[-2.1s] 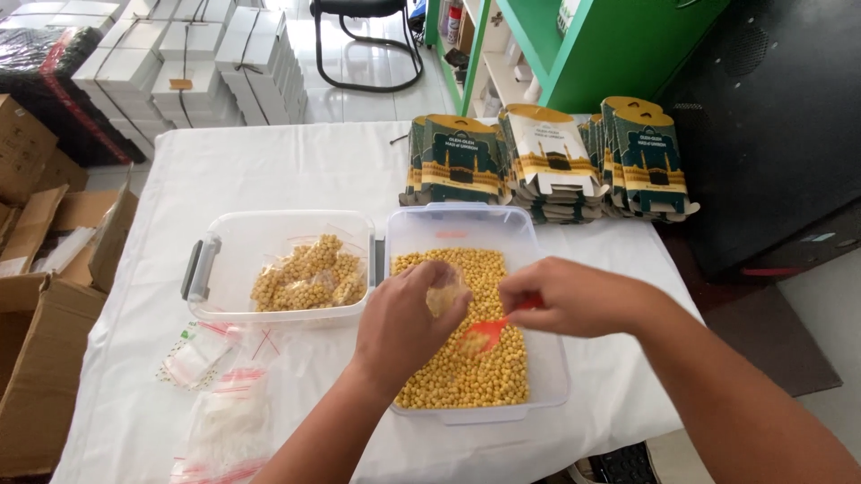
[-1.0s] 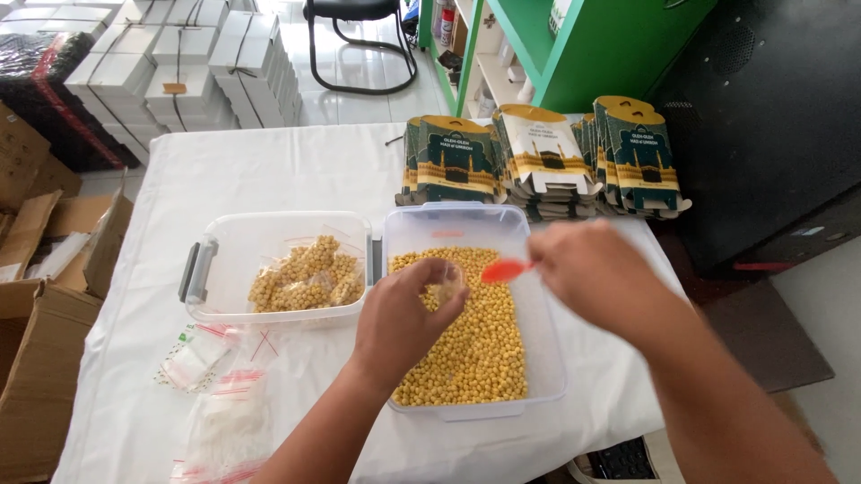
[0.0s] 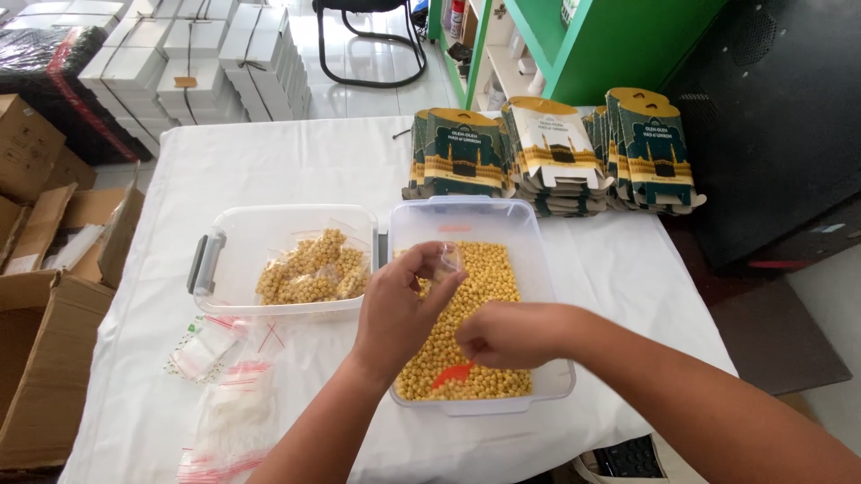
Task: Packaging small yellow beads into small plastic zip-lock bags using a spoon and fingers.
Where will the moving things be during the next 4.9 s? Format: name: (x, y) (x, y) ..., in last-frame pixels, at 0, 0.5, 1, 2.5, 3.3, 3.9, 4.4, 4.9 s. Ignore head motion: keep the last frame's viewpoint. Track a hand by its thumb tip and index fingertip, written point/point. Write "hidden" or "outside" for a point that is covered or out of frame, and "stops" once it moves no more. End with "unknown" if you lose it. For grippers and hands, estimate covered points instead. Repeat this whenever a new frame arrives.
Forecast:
red plastic spoon: (461, 370) (534, 282) (504, 258) (538, 255) (480, 344) (461, 355) stops
small clear zip-lock bag: (444, 266) (452, 284) (455, 287) (457, 290) (444, 282) (447, 286) stops
left hand: (465, 277)/(445, 251) (472, 293)/(457, 267) (469, 294)/(458, 270) (474, 298)/(459, 275) (468, 281)/(445, 275) (464, 279)/(444, 273) (441, 274)/(448, 269) (434, 268)/(440, 269)
right hand: (480, 358)/(484, 362) (553, 275)/(549, 285) (519, 248)/(528, 254) (556, 250)/(557, 254) (500, 326)/(498, 332) (444, 285)/(453, 286) (461, 273)/(463, 275) (469, 269)/(469, 275)

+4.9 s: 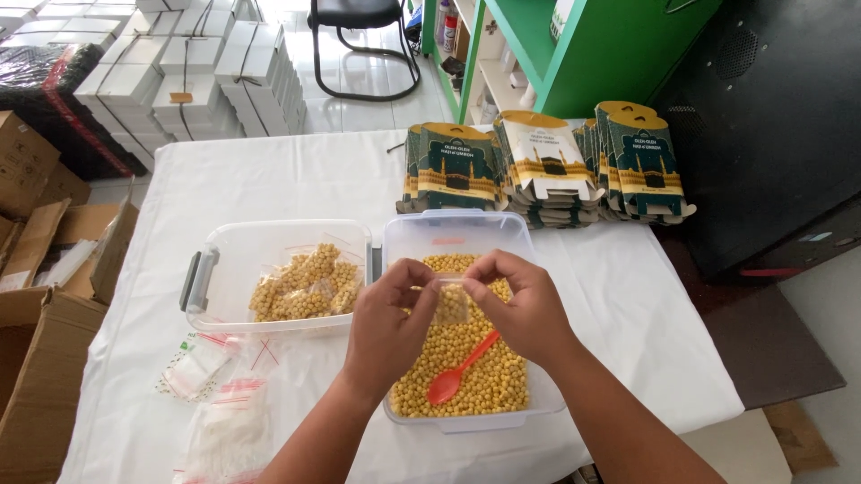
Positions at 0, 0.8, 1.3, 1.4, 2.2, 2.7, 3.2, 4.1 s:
small clear zip-lock bag: (451, 301) (452, 299) (443, 298) (401, 279) hidden hidden hidden hidden
small clear zip-lock bag: hidden hidden hidden hidden hidden (208, 410) (455, 292) (464, 272)
left hand: (432, 283)/(438, 284) (447, 289)/(453, 289) (438, 282)/(441, 285) (369, 262)/(376, 262) outside/(251, 473) (211, 420)/(212, 400) (451, 282)/(469, 251) (467, 286)/(464, 285)
right hand: (467, 283)/(467, 289) (459, 290)/(462, 295) (450, 287)/(456, 290) (457, 286)/(469, 280) (457, 313)/(468, 315) (449, 317)/(462, 319) (461, 290)/(466, 289) (458, 292)/(475, 308)

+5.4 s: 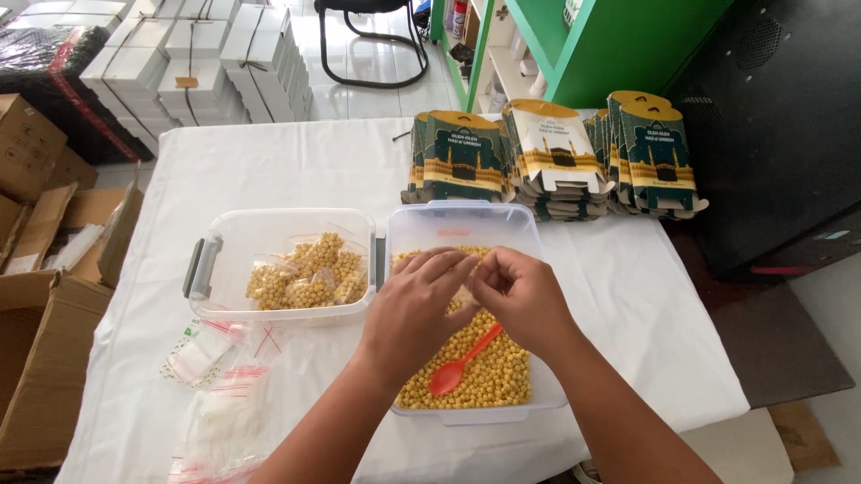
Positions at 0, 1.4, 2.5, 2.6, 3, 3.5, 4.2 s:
red plastic spoon: (464, 362) (451, 372) (504, 263) (513, 254) (483, 358) (499, 337) (501, 258)
small clear zip-lock bag: (468, 289) (443, 275) (456, 294) (454, 294) (449, 282) (452, 289) (452, 289)
left hand: (475, 304)/(477, 263) (464, 278)/(451, 255) (472, 309)/(459, 280) (465, 304)/(456, 275) (464, 288)/(455, 265) (470, 296)/(457, 270) (468, 297)/(457, 275)
right hand: (464, 279)/(478, 293) (464, 353)/(462, 362) (520, 248)/(528, 258) (534, 241)/(543, 253) (495, 340)/(499, 341) (503, 326)/(504, 331) (518, 245)/(534, 255)

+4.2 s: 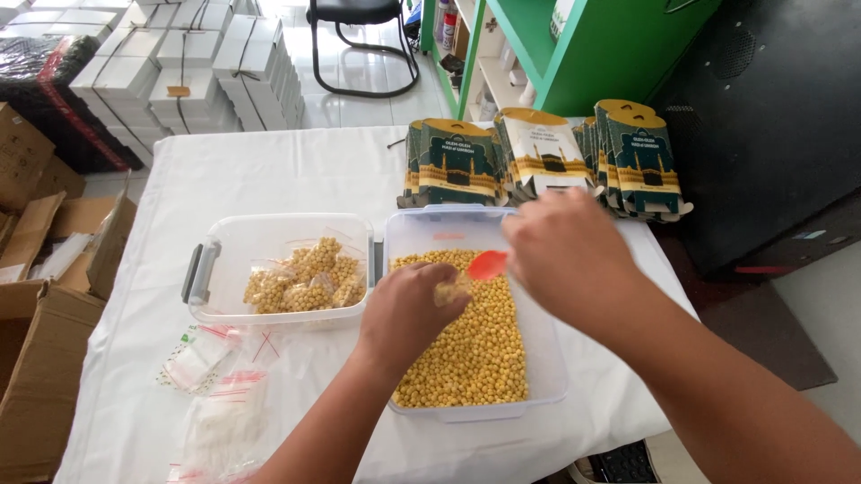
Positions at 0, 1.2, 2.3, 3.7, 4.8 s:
red plastic spoon: (499, 261) (517, 286) (432, 360) (496, 299) (449, 347)
left hand: (467, 299)/(456, 278) (469, 296)/(454, 278) (460, 277)/(446, 262) (463, 287)/(446, 275) (445, 268)/(450, 265)
right hand: (515, 248)/(530, 257) (529, 270)/(529, 283) (451, 342)/(460, 333) (522, 281)/(526, 287) (472, 267)/(472, 270)

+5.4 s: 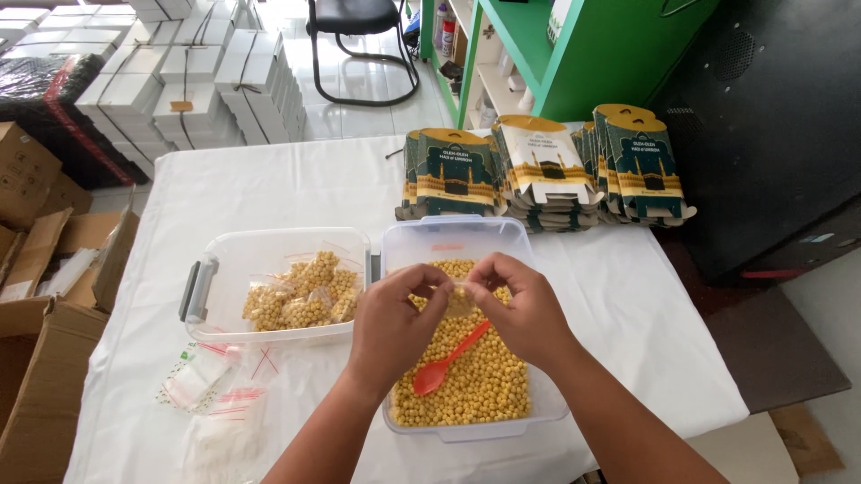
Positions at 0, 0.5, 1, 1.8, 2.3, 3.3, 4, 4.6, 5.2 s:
small clear zip-lock bag: (459, 300) (456, 303) (351, 254) hidden hidden hidden hidden hidden hidden
small clear zip-lock bag: hidden hidden hidden hidden outside (459, 305) (468, 279) (473, 275) (466, 281)
left hand: (446, 287)/(452, 285) (450, 292)/(457, 292) (328, 232)/(328, 231) outside outside (452, 300)/(450, 301) (469, 304)/(470, 291) (461, 304)/(465, 299) (457, 302)/(458, 304)
right hand: (468, 287)/(469, 292) (457, 295)/(460, 299) (457, 291)/(473, 301) (473, 294)/(491, 312) (471, 300)/(490, 316) (463, 299)/(467, 303) (466, 292)/(475, 307) stops

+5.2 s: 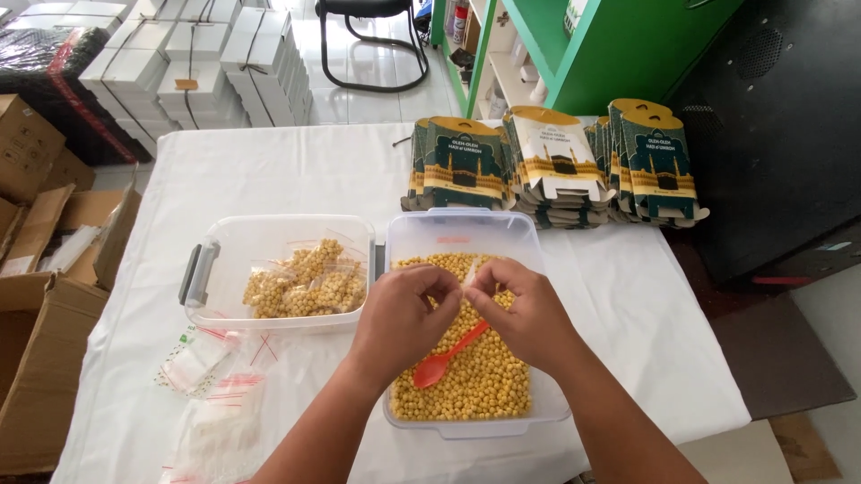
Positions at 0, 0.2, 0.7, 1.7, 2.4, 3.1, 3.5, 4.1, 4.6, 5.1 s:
red plastic spoon: (449, 355) (449, 355) (449, 355) (449, 355) (449, 355) (433, 346) (475, 377) (517, 274) (484, 317) (489, 357)
small clear zip-lock bag: (470, 274) (469, 280) (462, 290) (461, 305) (460, 300) (443, 284) (444, 292) (457, 304) (447, 290) (449, 298)
left hand: (459, 295)/(460, 297) (463, 300)/(460, 302) (456, 294)/(461, 301) (468, 315)/(475, 277) (468, 310)/(472, 281) (457, 289)/(453, 256) (460, 295)/(456, 263) (475, 319)/(463, 285) (460, 293)/(457, 268) (464, 302)/(457, 271)
right hand: (466, 291)/(474, 304) (464, 297)/(477, 310) (459, 293)/(470, 310) (463, 291)/(477, 310) (488, 284)/(495, 289) (466, 338)/(461, 338) (484, 366)/(484, 368) (525, 260)/(528, 270) (506, 305)/(506, 307) (496, 347)/(501, 355)

